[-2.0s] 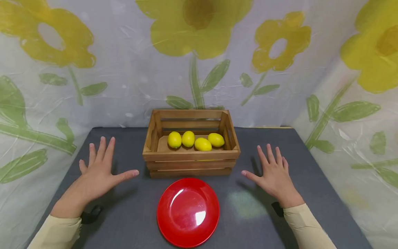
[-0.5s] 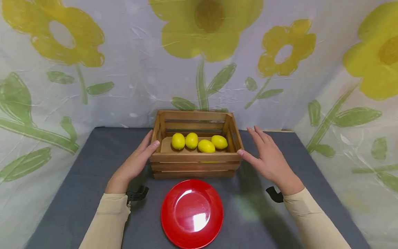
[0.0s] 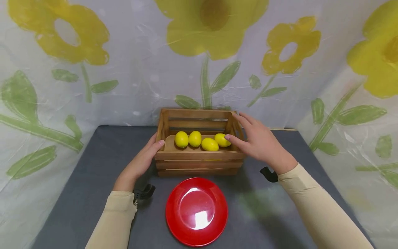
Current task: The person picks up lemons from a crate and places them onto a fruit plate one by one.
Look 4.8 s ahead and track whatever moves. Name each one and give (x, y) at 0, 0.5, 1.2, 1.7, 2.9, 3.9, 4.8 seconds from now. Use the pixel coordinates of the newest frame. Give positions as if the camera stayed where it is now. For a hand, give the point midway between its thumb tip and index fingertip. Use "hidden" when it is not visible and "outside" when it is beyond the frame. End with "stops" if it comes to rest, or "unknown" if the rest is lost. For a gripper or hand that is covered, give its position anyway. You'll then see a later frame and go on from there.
right hand: (225, 126) (210, 127) (198, 132) (195, 133) (200, 144) stops

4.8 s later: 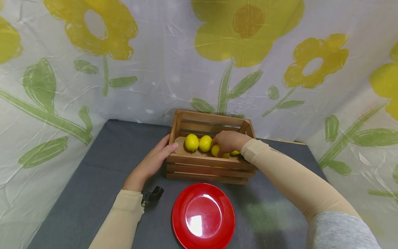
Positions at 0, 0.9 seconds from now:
yellow lemon: (219, 151) (225, 142)
right hand: (211, 151) (218, 141)

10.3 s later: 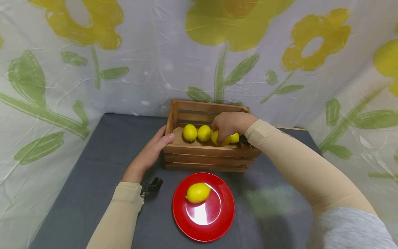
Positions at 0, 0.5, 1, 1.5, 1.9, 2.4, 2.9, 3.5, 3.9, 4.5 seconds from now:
yellow lemon: (220, 138) (227, 130) (234, 131) (234, 143) (229, 162) (225, 185) (221, 192) (219, 194) stops
right hand: (211, 136) (220, 130) (228, 132) (228, 146) (224, 166) (219, 188) (216, 197) stops

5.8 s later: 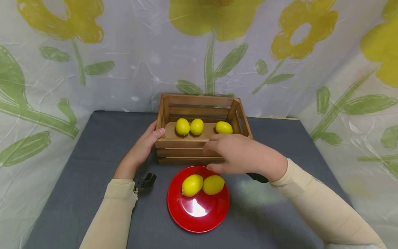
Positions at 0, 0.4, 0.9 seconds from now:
right hand: (204, 162) (205, 137) (205, 121)

